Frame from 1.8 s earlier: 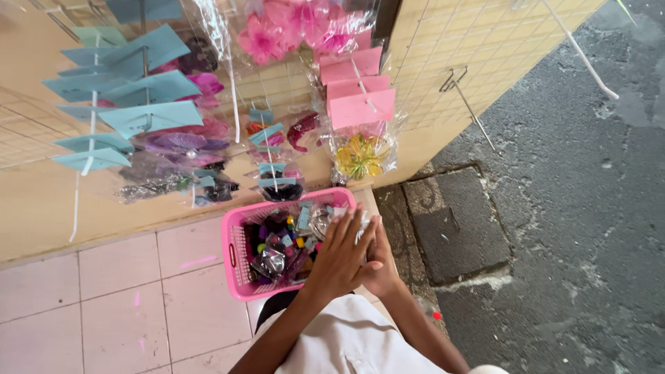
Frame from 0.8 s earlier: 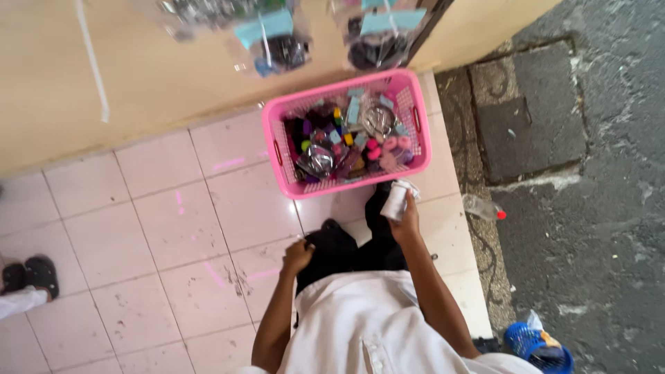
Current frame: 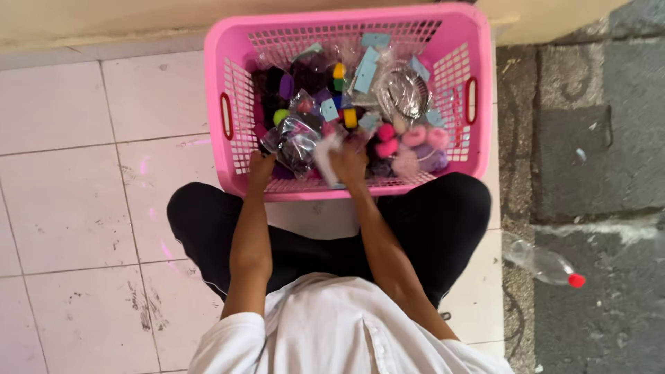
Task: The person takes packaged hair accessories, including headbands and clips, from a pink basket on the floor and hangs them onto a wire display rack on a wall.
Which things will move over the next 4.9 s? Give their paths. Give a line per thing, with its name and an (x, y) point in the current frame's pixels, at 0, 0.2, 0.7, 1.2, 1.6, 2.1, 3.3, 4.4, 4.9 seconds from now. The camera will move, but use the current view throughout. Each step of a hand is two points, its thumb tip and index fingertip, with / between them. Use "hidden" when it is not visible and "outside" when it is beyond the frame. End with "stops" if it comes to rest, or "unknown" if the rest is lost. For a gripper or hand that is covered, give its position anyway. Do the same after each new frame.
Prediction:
folded white cloth: (328, 159) (316, 159) (330, 129) (332, 119) (292, 116) (372, 87) (476, 122) (313, 128) (332, 151)
bagged pearl headband with blue tag: hidden hidden hidden hidden hidden hidden (454, 93) (262, 142) (272, 140)
bagged pearl headband with blue tag: hidden hidden hidden hidden hidden hidden (449, 98) (308, 126) (311, 117)
bagged purple headband: (293, 142) (295, 122) (280, 99) (301, 118) (268, 139) (268, 141) (271, 135) (254, 155) (261, 153)
bagged black toothed headband: (406, 93) (406, 93) (406, 93) (406, 93) (406, 93) (396, 91) hidden (450, 100) (450, 100)
left hand: (280, 144)/(277, 147) (289, 139)/(286, 144) (285, 129)/(282, 127) (331, 158)/(300, 120) (265, 156)/(252, 150) (273, 168)/(257, 155) (269, 158)/(245, 145) (248, 168)/(224, 159) (258, 175)/(242, 169)
right hand: (329, 129)/(341, 123) (313, 149)/(319, 143) (333, 123)/(332, 125) (339, 113)/(334, 106) (297, 111)/(295, 108) (378, 82)/(372, 76) (476, 121)/(458, 104) (326, 127)/(322, 125) (336, 145)/(332, 142)

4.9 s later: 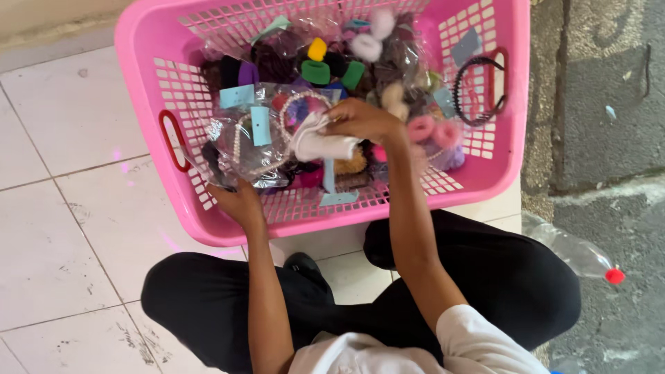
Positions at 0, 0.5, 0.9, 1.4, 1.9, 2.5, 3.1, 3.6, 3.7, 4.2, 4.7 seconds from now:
folded white cloth: (322, 140) (412, 66) (390, 77) (400, 98) (403, 117) (406, 135) (410, 133) (416, 130) (418, 126) (408, 171) outside
bagged pearl headband with blue tag: (338, 156) (342, 130) (342, 130) (342, 130) (346, 129) (367, 102) (370, 90) (369, 104) (370, 109) (361, 176) hidden
bagged purple headband: (237, 154) (228, 132) (228, 132) hidden hidden hidden hidden hidden hidden hidden hidden
bagged grey-brown hair accessory: (407, 60) (396, 43) (389, 33) (356, 54) (314, 82) (303, 118) stops
bagged brown comb headband with blue tag: (340, 191) (340, 191) (340, 191) (340, 191) (340, 191) (336, 168) (323, 196) hidden hidden hidden hidden
left hand: (238, 177)/(217, 172) (244, 170)/(208, 164) (244, 165)/(249, 148) (362, 86)/(337, 50) (314, 80)/(313, 79) (330, 192)/(331, 163) (308, 167)/(308, 160) (334, 159)/(327, 141) (342, 159)/(340, 142) (366, 189)/(335, 125) outside
right hand: (327, 133)/(322, 130) (401, 60)/(409, 55) (383, 57)/(394, 47) (381, 74)/(381, 19) (394, 141)/(364, 117) (398, 112)/(398, 106) (392, 119)/(376, 92) (386, 134)/(368, 121) (389, 142)/(373, 127) (384, 142)/(375, 137) outside

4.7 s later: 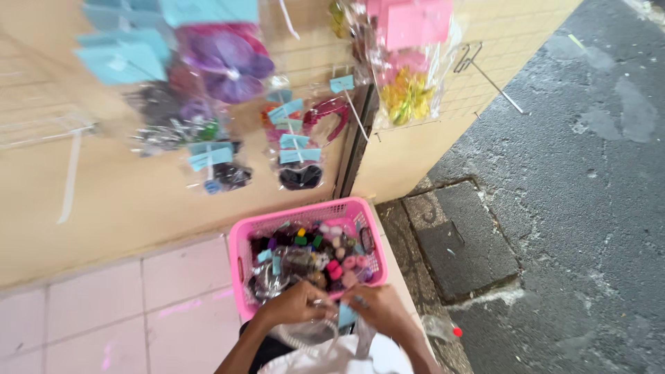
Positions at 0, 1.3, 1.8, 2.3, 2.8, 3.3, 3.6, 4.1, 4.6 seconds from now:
folded white cloth: (382, 348) (332, 255) (260, 240) (245, 240) (294, 223) (291, 196) (258, 219) (276, 213) (285, 194)
bagged pearl headband with blue tag: (310, 330) (251, 268) (238, 180) (227, 185) (222, 233) (234, 227) (253, 202) (262, 240) (253, 241)
left hand: (330, 319)/(335, 312) (229, 273)/(242, 248) (243, 225)/(257, 197) (202, 216)/(251, 192) (210, 205)/(256, 189) (206, 215)/(237, 193) (236, 225)/(278, 219) (253, 246)/(282, 228) (226, 244)/(270, 213)
right hand: (345, 309)/(342, 304) (342, 246)/(333, 243) (259, 235)/(270, 218) (273, 245)/(258, 233) (273, 227)/(266, 191) (300, 204)/(306, 175) (258, 232)/(262, 204) (263, 243)/(270, 222) (271, 221)/(277, 183)

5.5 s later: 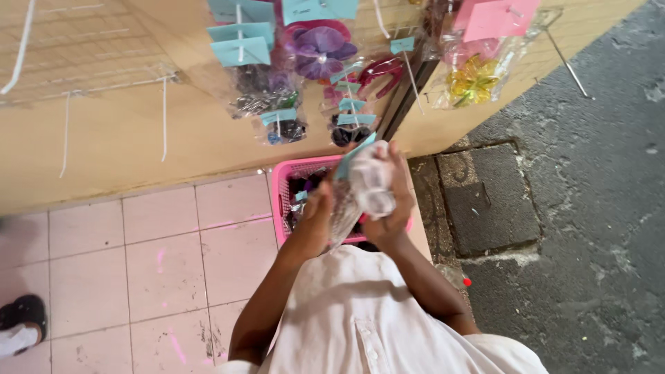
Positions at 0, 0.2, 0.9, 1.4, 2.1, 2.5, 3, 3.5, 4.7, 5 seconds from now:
folded white cloth: (372, 182) (371, 172) (344, 189) (340, 218) (306, 217) (331, 215) (299, 253) (341, 221) (400, 189) (406, 194)
bagged pearl headband with blue tag: (346, 203) (351, 200) (337, 172) (333, 197) (299, 207) (286, 212) (282, 178) (350, 173) (363, 175) (347, 161)
left hand: (326, 189)/(353, 150) (329, 194)/(352, 149) (331, 213)/(326, 176) (296, 208)/(325, 190) (236, 202)/(282, 179) (222, 191)/(258, 160) (186, 159)/(211, 122) (285, 192)/(352, 181) (281, 156)/(322, 130) (262, 172)/(290, 137)
right hand: (366, 201)/(373, 167) (351, 187)/(371, 153) (331, 196)/(342, 163) (336, 212)/(346, 195) (295, 231)/(292, 225) (313, 231)/(304, 228) (304, 272)/(292, 271) (324, 214)/(336, 217) (366, 206)/(382, 193) (431, 176)/(406, 163)

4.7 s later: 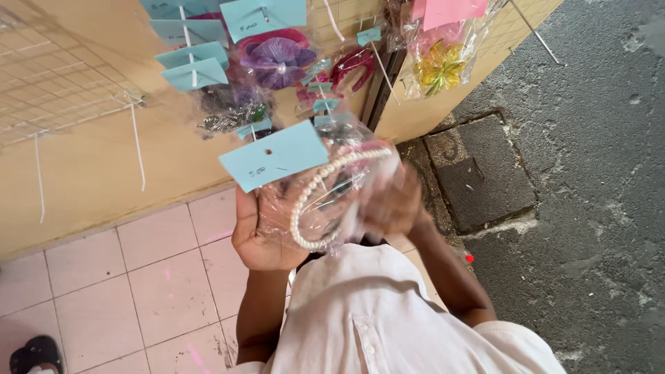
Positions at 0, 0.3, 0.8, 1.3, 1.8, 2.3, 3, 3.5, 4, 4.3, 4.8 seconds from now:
folded white cloth: (372, 197) (385, 195) (375, 194) (400, 168) (351, 178) (337, 175) (309, 203) (317, 200) (344, 176) (338, 171) (303, 189)
bagged pearl headband with blue tag: (325, 194) (308, 181) (330, 189) (343, 193) (331, 205) (317, 212) (310, 168) (309, 163) (312, 190) (314, 198) (339, 183)
left hand: (236, 187)/(273, 156) (220, 206)/(242, 166) (243, 234)/(289, 168) (294, 207)/(324, 181) (291, 209)/(321, 177) (275, 216)/(313, 177) (269, 210)/(299, 159) (262, 226)/(301, 151) (252, 239)/(306, 149) (307, 265)/(304, 157) (289, 183)/(303, 151)
right hand: (341, 217)/(352, 205) (407, 174)/(381, 163) (382, 198)/(373, 186) (400, 176)/(393, 167) (339, 191)/(338, 186) (330, 189)/(328, 181) (312, 216)/(294, 200) (319, 210)/(320, 199) (336, 178)/(334, 173) (338, 174)/(339, 158) (305, 195)/(299, 176)

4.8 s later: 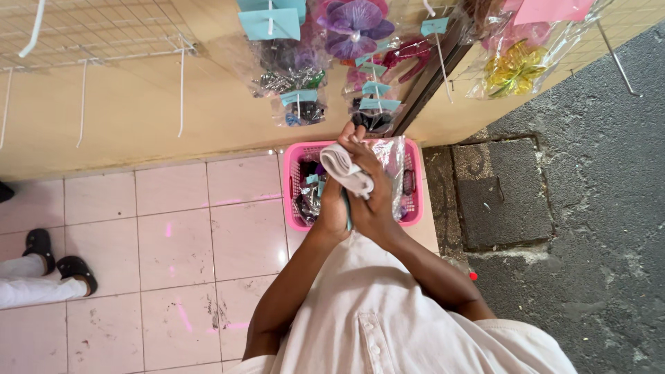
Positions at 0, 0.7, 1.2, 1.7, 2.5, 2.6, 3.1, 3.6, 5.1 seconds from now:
folded white cloth: (347, 170) (393, 212) (392, 206) (382, 209) (358, 252) (398, 219) (344, 212) (347, 238) (373, 193)
bagged pearl headband with blue tag: (382, 171) (354, 183) (357, 168) (397, 160) (359, 177) (347, 176) (362, 165) (335, 179) (380, 150)
left hand: (335, 161)/(351, 132) (312, 125)/(356, 113) (301, 153)/(354, 144) (339, 198)/(372, 162) (300, 174)/(351, 142) (320, 190)/(350, 147) (349, 204)/(371, 171) (301, 210)/(338, 186) (351, 176)/(347, 132)
right hand: (347, 176)/(347, 156) (398, 207)/(390, 198) (396, 198)/(386, 193) (395, 217)/(393, 199) (372, 282)/(361, 277) (431, 274)/(393, 259) (343, 230)/(346, 213) (347, 271)/(345, 245) (376, 209)/(395, 190)

